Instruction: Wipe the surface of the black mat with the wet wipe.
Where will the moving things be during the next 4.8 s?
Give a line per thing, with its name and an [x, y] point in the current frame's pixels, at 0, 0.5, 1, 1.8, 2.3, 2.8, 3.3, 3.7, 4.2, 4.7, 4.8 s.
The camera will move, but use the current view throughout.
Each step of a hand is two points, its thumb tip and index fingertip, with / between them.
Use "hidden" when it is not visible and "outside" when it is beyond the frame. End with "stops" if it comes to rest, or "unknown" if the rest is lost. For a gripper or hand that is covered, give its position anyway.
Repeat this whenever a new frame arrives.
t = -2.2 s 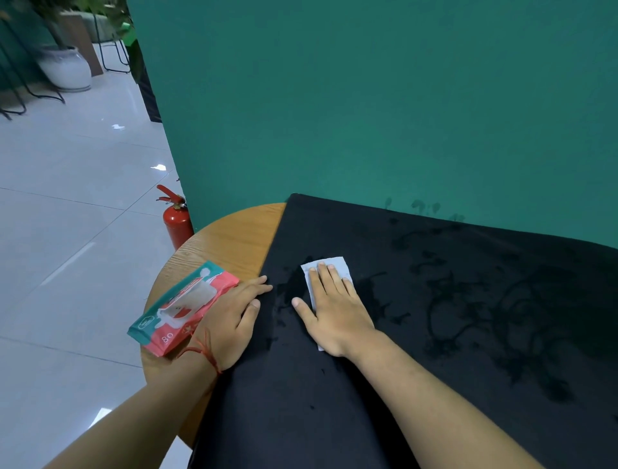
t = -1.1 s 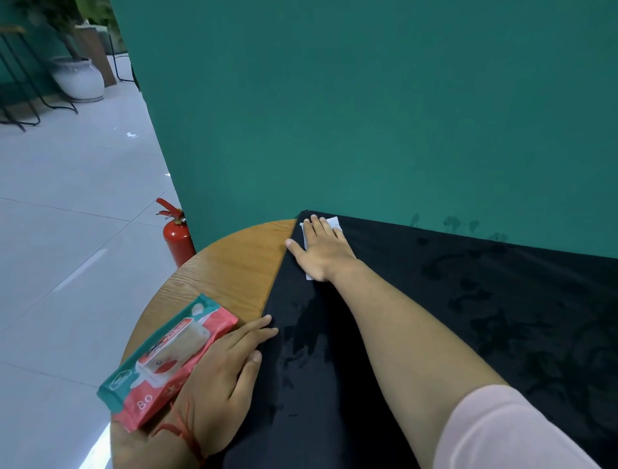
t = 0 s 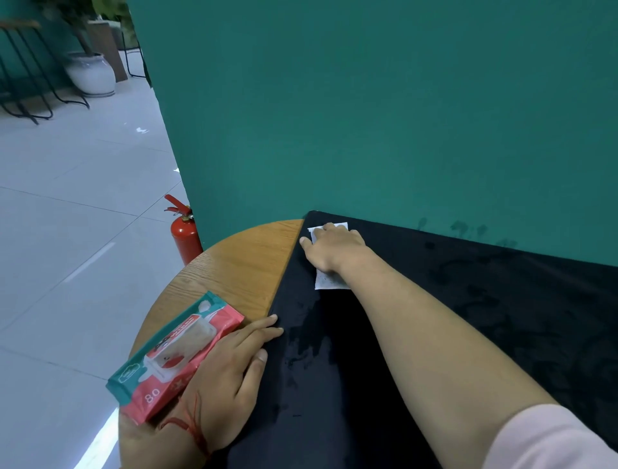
white wet wipe: [330, 256] [326, 239] [320, 227] [324, 227] [317, 224] [306, 257] [288, 349] [303, 349] [323, 341] [392, 340] [391, 351]
left hand: [261, 351]/[283, 332] [261, 349]/[281, 331] [262, 351]/[284, 330] [264, 351]/[282, 330] [262, 351]/[282, 329] [259, 350]/[274, 323] [248, 351]/[262, 318] [269, 338]/[278, 343] [311, 338]/[311, 340] [361, 314]/[371, 323] [347, 310]/[362, 317]
right hand: [305, 237]/[320, 232] [303, 235]/[315, 216] [297, 230]/[310, 212] [302, 229]/[316, 211] [292, 245]/[301, 219] [292, 295]/[290, 259] [288, 420]/[271, 358] [328, 366]/[310, 346] [317, 343]/[337, 326] [433, 310]/[403, 319] [441, 317]/[421, 351]

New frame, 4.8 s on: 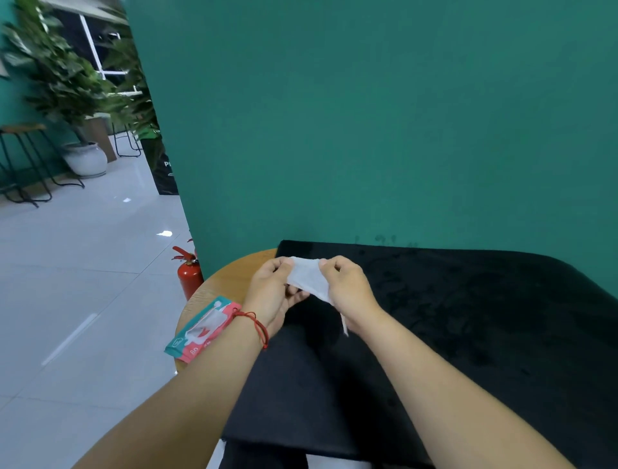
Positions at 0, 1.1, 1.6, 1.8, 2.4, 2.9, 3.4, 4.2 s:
white wet wipe: [310, 278] [334, 335] [290, 344] [279, 347] [261, 333] [270, 315] [288, 315] [272, 300]
left hand: [290, 263]/[297, 266] [320, 343]/[322, 355] [266, 356]/[270, 373] [260, 365]/[255, 386] [245, 355]/[240, 362] [261, 325]/[259, 311] [319, 334]/[299, 309] [295, 300]/[281, 285]
right hand: [325, 258]/[322, 275] [364, 303]/[354, 304] [318, 320]/[317, 297] [303, 321]/[292, 304] [275, 299]/[265, 288] [283, 294]/[291, 281] [337, 313]/[341, 299] [339, 310]/[342, 302]

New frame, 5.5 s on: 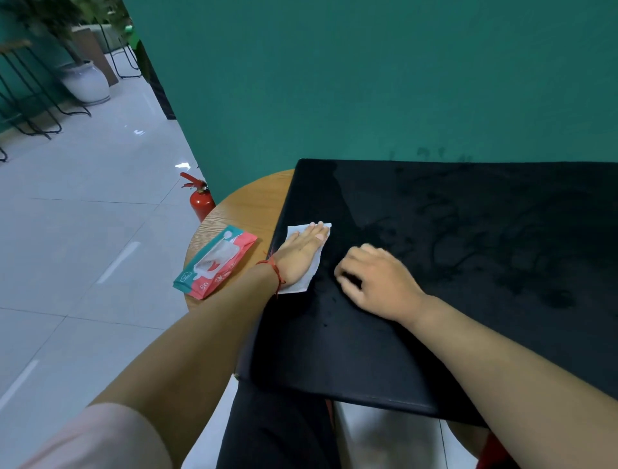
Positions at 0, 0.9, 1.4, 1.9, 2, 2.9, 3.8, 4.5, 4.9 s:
white wet wipe: [303, 257] [302, 253] [304, 245] [305, 251] [304, 248] [289, 293] [293, 345] [280, 292] [291, 295]
left hand: [321, 235]/[328, 228] [322, 228]/[329, 226] [314, 246]/[316, 229] [322, 257]/[311, 232] [321, 257]/[312, 240] [311, 317]/[299, 279] [321, 397]/[307, 336] [300, 294]/[282, 267] [323, 312]/[301, 274]
right hand: [341, 277]/[340, 274] [284, 281]/[298, 294] [289, 291]/[294, 292] [294, 312]/[311, 317] [296, 311]/[314, 316] [390, 267]/[396, 245] stops

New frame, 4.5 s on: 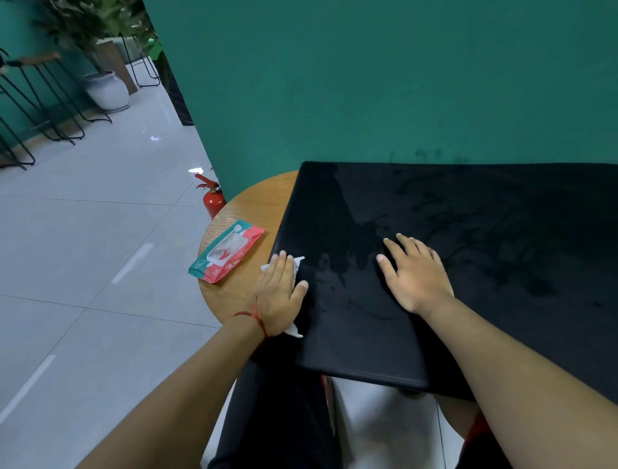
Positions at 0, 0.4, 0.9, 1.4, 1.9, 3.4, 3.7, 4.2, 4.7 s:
white wet wipe: [284, 278] [294, 278] [358, 279] [329, 255] [367, 288] [436, 364] [400, 343] [343, 319] [343, 288]
left hand: [302, 279]/[287, 255] [322, 293]/[304, 261] [386, 306]/[379, 271] [348, 262]/[340, 237] [383, 325]/[388, 289] [448, 425]/[464, 360] [397, 394]/[413, 345] [337, 292]/[348, 279] [316, 256]/[323, 239]
right hand: [383, 255]/[389, 238] [384, 254]/[390, 238] [385, 255]/[390, 238] [391, 250]/[390, 237] [394, 248]/[395, 234] [398, 246]/[401, 230] [400, 244]/[402, 230] [379, 271]/[360, 264] [354, 303]/[356, 304]

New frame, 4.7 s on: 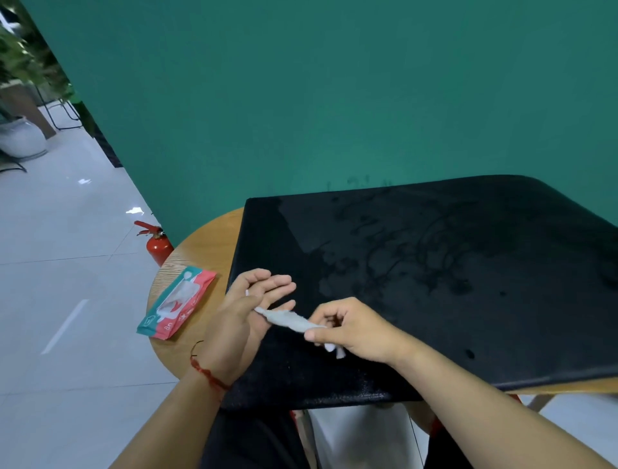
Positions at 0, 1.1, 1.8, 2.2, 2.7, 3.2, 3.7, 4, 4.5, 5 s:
white wet wipe: [295, 322] [348, 309] [345, 311] [335, 300] [365, 315] [356, 295] [358, 283] [346, 288] [342, 310] [333, 320]
left hand: [266, 296]/[271, 279] [320, 316]/[314, 334] [339, 341]/[304, 346] [298, 317]/[276, 331] [294, 322]/[291, 313] [350, 305]/[336, 318] [291, 303]/[307, 306] [273, 295]/[284, 293] [275, 296]/[277, 312] [257, 303]/[256, 311]
right hand: [306, 334]/[309, 335] [354, 277]/[381, 302] [360, 259]/[392, 282] [391, 250]/[412, 279] [370, 259]/[390, 286] [373, 215]/[396, 246] [419, 207]/[434, 243] [410, 229]/[422, 265] [404, 255]/[416, 285] [397, 289]/[408, 309]

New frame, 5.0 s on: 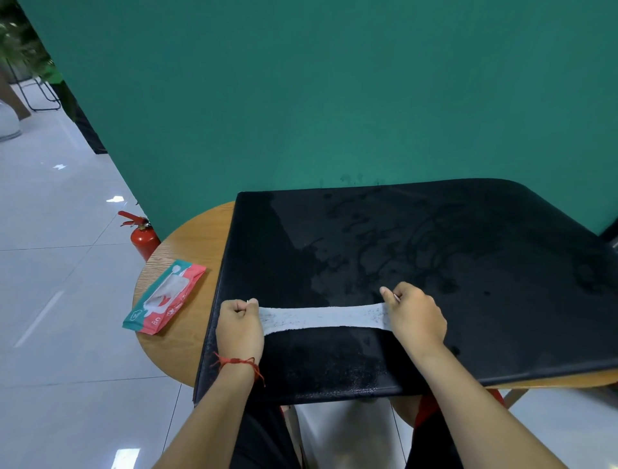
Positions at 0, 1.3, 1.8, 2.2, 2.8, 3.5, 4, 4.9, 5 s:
white wet wipe: [325, 317] [320, 322] [322, 322] [323, 314] [315, 263] [301, 236] [305, 232] [303, 237] [303, 238]
left hand: [249, 299]/[249, 307] [290, 345]/[283, 318] [305, 337]/[299, 317] [315, 331]/[305, 303] [302, 272]/[298, 252] [265, 237]/[253, 224] [273, 216]/[271, 214] [232, 239]/[232, 230] [227, 237]/[231, 231]
right hand: [388, 287]/[398, 307] [362, 327]/[353, 324] [371, 319]/[360, 311] [331, 340]/[335, 305] [321, 278]/[324, 257] [335, 229]/[333, 223] [335, 220]/[335, 219] [303, 250]/[304, 248] [312, 227]/[308, 228]

